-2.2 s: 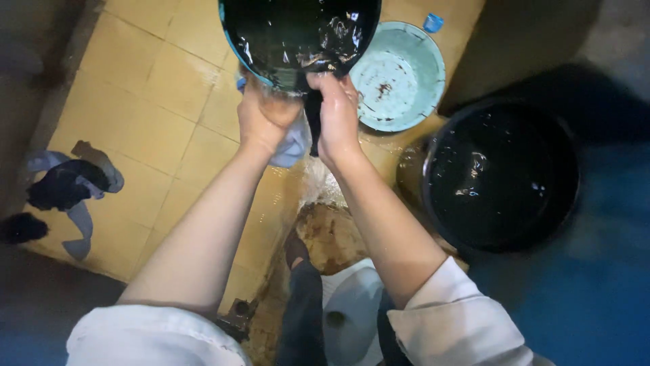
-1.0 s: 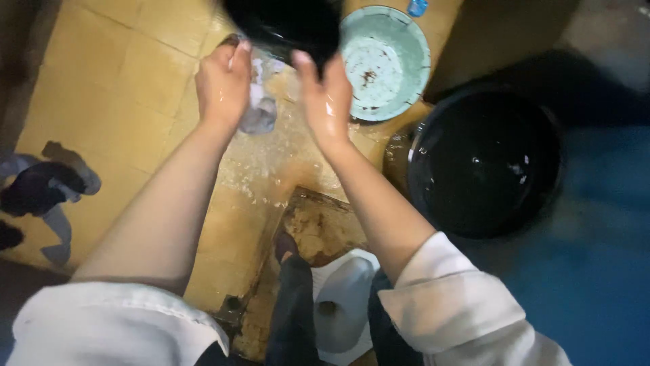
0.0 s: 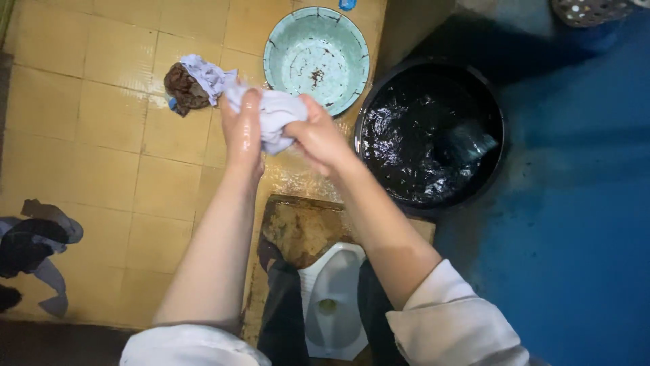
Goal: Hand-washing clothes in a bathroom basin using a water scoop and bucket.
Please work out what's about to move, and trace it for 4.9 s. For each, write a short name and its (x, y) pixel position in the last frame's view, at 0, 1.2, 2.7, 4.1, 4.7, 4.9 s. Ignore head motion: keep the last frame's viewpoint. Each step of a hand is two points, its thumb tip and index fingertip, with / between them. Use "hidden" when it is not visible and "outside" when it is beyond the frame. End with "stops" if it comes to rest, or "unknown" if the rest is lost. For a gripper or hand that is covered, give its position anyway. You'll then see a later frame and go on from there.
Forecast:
whitish-pink garment: (271, 115) (250, 145) (311, 83) stops
lavender garment: (208, 76) (208, 76) (208, 76) (208, 76) (202, 80) (185, 81)
left hand: (254, 94)/(237, 78) (199, 123)/(212, 125) (226, 89)/(264, 105) (204, 118)/(207, 122) (212, 118)/(205, 109) (209, 105)/(203, 94)
right hand: (285, 130)/(283, 105) (232, 126)/(231, 118) (388, 57)/(381, 76) (219, 114)/(218, 109) (217, 82)/(214, 79) (189, 78)/(181, 77)

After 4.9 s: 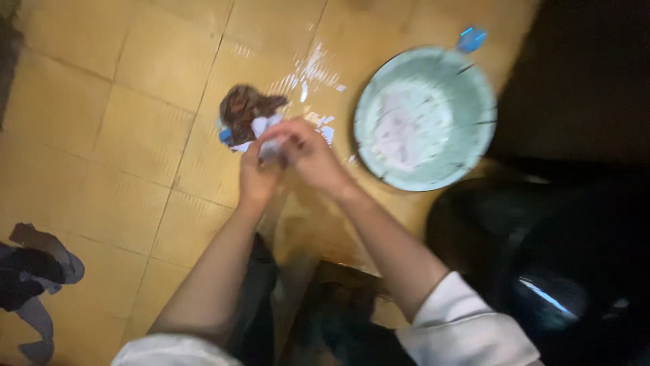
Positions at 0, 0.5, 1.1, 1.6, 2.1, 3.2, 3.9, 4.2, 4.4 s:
black water scoop: (548, 300) (548, 300) (548, 300) (548, 300) (502, 220) (548, 231) (565, 257) (585, 267) (584, 312)
lavender garment: (267, 134) (315, 248) outside (360, 327) (401, 308) (418, 289) (407, 313) (398, 326) (357, 311)
left hand: (283, 157)/(275, 137) (256, 234)/(237, 242) outside/(317, 343) (354, 301)/(342, 298) (364, 306)/(358, 285) (389, 289)/(381, 263) (382, 309)/(381, 298) (386, 316)/(387, 304) (351, 266)/(355, 272)
right hand: (279, 139)/(268, 137) (365, 232)/(345, 181) outside/(333, 365) (533, 263)/(528, 256) (494, 256)/(505, 244) (509, 252)/(521, 258) (544, 290)/(540, 298) (534, 307)/(515, 302) (530, 327)/(493, 330)

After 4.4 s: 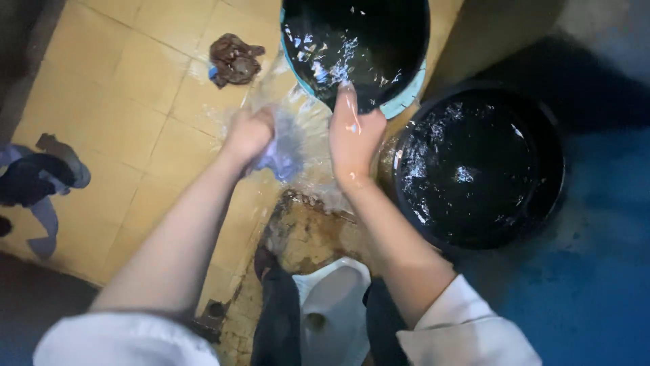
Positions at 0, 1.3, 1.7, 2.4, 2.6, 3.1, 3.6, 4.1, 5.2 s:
black water scoop: (353, 51) (198, 20) (345, 38) (463, 198) (429, 186) (428, 143) (351, 66) (248, 49) (398, 83)
lavender garment: (277, 150) (225, 118) (215, 105) (265, 113) (279, 121) (279, 128) (247, 119) (229, 121) (240, 110)
left hand: (270, 107)/(277, 122) (228, 99)/(223, 103) (196, 72)/(185, 82) (215, 80)/(261, 83) (230, 84)/(277, 86) (260, 106)/(277, 105) (253, 111)/(238, 87) (197, 76)/(207, 75) (213, 64)/(227, 74)
right hand: (345, 87)/(338, 112) (250, 48)/(280, 54) (341, 88)/(371, 90) (442, 214)/(447, 214) (429, 205)/(431, 215) (417, 180)/(420, 197) (336, 98)/(344, 92) (248, 73)/(283, 63) (381, 120)/(403, 117)

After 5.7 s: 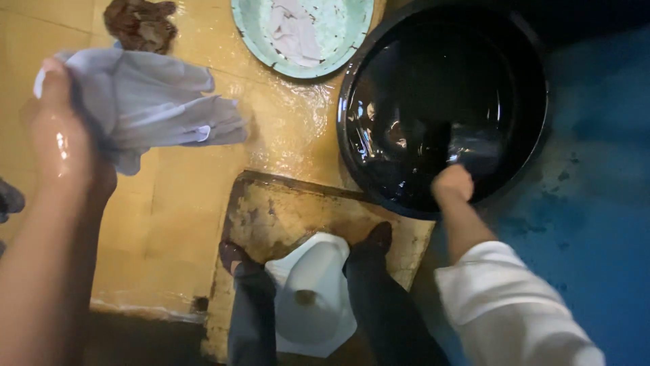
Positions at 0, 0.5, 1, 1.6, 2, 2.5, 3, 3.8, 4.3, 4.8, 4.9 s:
black water scoop: (470, 148) (406, 141) (314, 67) hidden hidden hidden hidden (480, 142) (394, 140) (416, 82) (389, 56)
lavender garment: (142, 102) (191, 112) (209, 122) (141, 132) (85, 108) (87, 111) (72, 103) (149, 99) (191, 103) (217, 110) (207, 117)
left hand: (48, 66)/(75, 68) (129, 81)/(147, 89) (188, 111)/(179, 113) (132, 141)/(141, 123) (72, 117)/(85, 115) (53, 75)/(75, 85) outside/(36, 62) (46, 54)/(88, 79) (139, 70)/(158, 95) (188, 80)/(190, 106) (187, 109)/(174, 110)
right hand: (446, 175)/(450, 175) (411, 168)/(410, 183) (331, 127)/(332, 135) (119, 11)/(164, 15) outside outside outside (444, 180)/(466, 171) (394, 164)/(392, 177) (388, 136)/(389, 150) (362, 121)/(366, 141)

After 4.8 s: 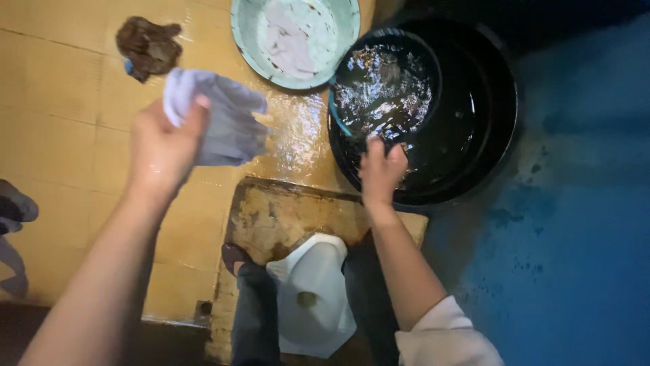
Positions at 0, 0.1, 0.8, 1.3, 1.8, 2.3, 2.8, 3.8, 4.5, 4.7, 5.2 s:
black water scoop: (386, 86) (362, 63) outside outside outside (410, 93) (425, 124) stops
lavender garment: (218, 117) (218, 121) (182, 137) (188, 112) (197, 113) (211, 104) (190, 101) (243, 95) (122, 86) (150, 128) (178, 132)
left hand: (193, 92)/(194, 115) (192, 116)/(181, 118) (102, 86)/(114, 67) (68, 98)/(79, 108) (77, 108)/(91, 105) (116, 77)/(126, 69) outside (98, 142)/(60, 59) outside outside (124, 106)/(98, 130)
right hand: (373, 138)/(375, 151) (348, 124)/(353, 142) (24, 1)/outside outside (93, 61)/(140, 54) (396, 117)/(422, 128) (200, 149)/(225, 73) (164, 61)/(139, 100) outside outside outside

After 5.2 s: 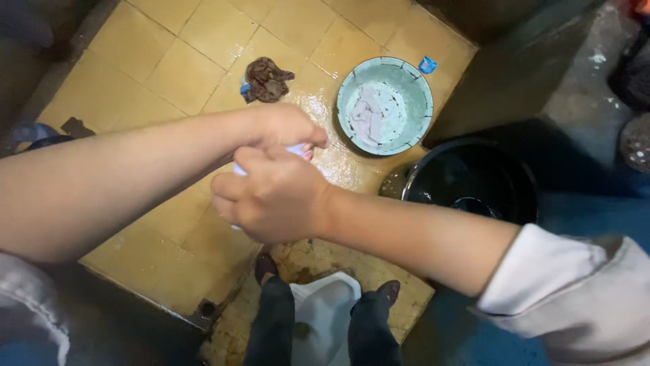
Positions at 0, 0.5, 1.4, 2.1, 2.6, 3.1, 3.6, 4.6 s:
lavender garment: (284, 155) (366, 140) (383, 101) stops
left hand: (328, 145)/(308, 154) (347, 108)/(357, 125) (297, 146)/(309, 156) (282, 160)/(292, 167) (282, 152)/(290, 158) (247, 133)/(254, 138) (239, 148)/(244, 151) (273, 117)/(262, 100)
right hand: (240, 217)/(234, 200) (430, 113)/(411, 114) (392, 164)/(380, 167) (414, 111)/(398, 104) (345, 129)/(350, 132) (285, 113)/(288, 116) (267, 103)/(265, 92) (285, 87)/(278, 84)

